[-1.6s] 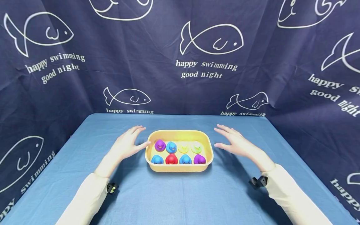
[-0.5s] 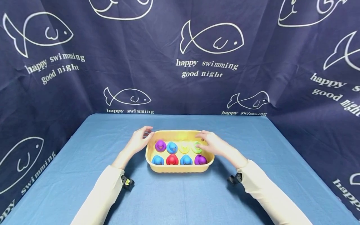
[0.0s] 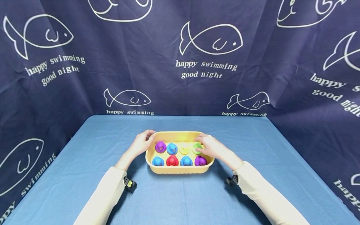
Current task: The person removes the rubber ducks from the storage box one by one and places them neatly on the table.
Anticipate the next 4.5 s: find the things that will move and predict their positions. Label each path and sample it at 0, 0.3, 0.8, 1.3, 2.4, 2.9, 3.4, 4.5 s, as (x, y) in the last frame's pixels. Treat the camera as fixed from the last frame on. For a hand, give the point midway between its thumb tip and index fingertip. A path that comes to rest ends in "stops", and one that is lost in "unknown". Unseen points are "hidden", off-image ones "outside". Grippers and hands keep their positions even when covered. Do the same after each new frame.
green rubber duck: (197, 149) (197, 148) (192, 148) (191, 148) (199, 138) (207, 137) (212, 139) (213, 146)
right hand: (198, 146) (198, 147) (194, 148) (194, 149) (202, 137) (211, 136) (216, 137) (217, 147)

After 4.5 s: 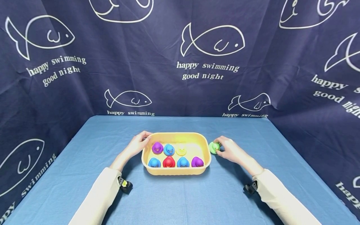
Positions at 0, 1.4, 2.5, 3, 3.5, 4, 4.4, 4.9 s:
right hand: (219, 148) (215, 140) (188, 144) (185, 146) (184, 150) (186, 150) (186, 149) (189, 146)

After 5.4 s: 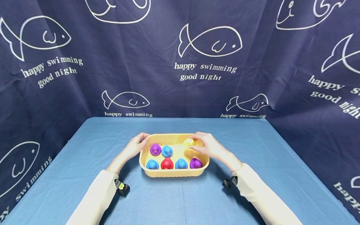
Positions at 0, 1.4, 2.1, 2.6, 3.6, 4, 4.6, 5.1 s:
yellow rubber duck: (189, 144) (209, 141) (218, 142) (222, 145) (225, 149) stops
right hand: (192, 144) (213, 141) (222, 142) (227, 143) (229, 149) (230, 149) (228, 144) (216, 140)

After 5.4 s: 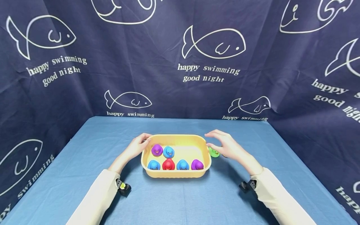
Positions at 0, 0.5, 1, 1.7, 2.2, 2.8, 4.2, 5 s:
blue rubber duck: (169, 152) (169, 152) (169, 152) (169, 152) (169, 152) (169, 152) (174, 152) (185, 147)
right hand: (209, 141) (198, 143) (187, 146) (173, 151) (170, 153) (170, 153) (176, 153) (188, 148)

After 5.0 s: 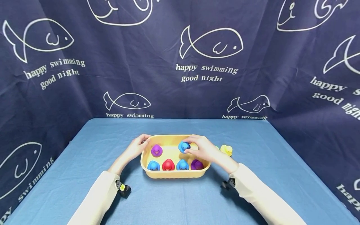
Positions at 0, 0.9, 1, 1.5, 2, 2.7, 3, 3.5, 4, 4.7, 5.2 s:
blue rubber duck: (184, 148) (196, 145) (198, 144) (205, 143) (210, 144) (219, 144) (223, 144) (228, 144) (232, 144) (236, 145) (238, 148)
right hand: (187, 148) (199, 146) (201, 146) (209, 144) (214, 143) (223, 143) (227, 143) (232, 143) (237, 142) (242, 144) (244, 147)

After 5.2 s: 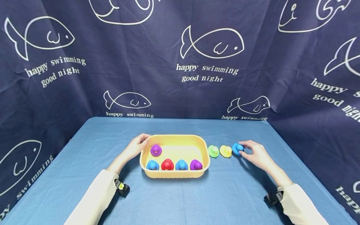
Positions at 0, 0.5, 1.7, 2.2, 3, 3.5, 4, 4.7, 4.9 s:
right hand: (243, 148) (244, 149) (242, 148) (236, 142) (210, 141) (197, 141) (184, 144) (168, 145) (165, 146)

